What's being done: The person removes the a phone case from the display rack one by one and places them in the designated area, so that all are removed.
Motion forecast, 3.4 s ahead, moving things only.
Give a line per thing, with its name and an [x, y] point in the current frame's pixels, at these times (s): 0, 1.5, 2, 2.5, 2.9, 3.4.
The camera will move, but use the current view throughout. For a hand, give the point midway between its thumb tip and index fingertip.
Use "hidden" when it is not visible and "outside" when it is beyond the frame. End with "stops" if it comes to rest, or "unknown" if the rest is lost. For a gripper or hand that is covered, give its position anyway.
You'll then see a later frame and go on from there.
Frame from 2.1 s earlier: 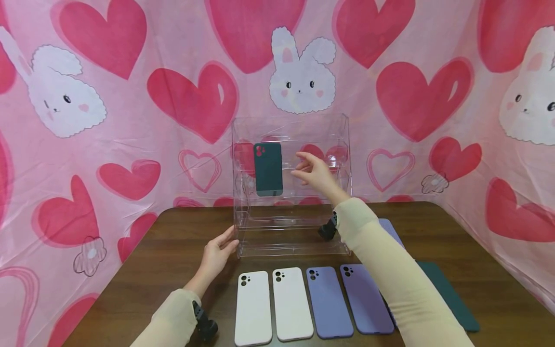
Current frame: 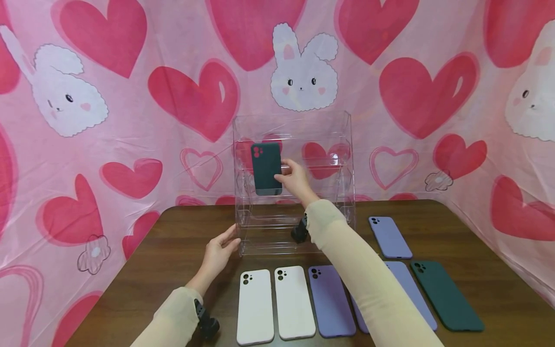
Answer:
dark green phone case: [267, 170] [296, 164] [319, 169] [341, 170] [365, 173] [395, 182]
right hand: [276, 169] [306, 167] [330, 172] [353, 174] [376, 177] [408, 184]

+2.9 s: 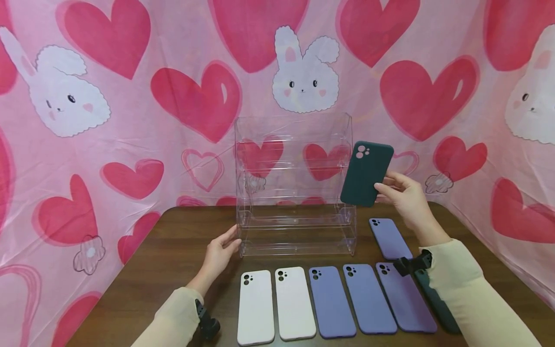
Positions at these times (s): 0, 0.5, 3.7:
dark green phone case: [366, 174] [396, 183] hidden
right hand: [377, 178] [409, 186] unknown

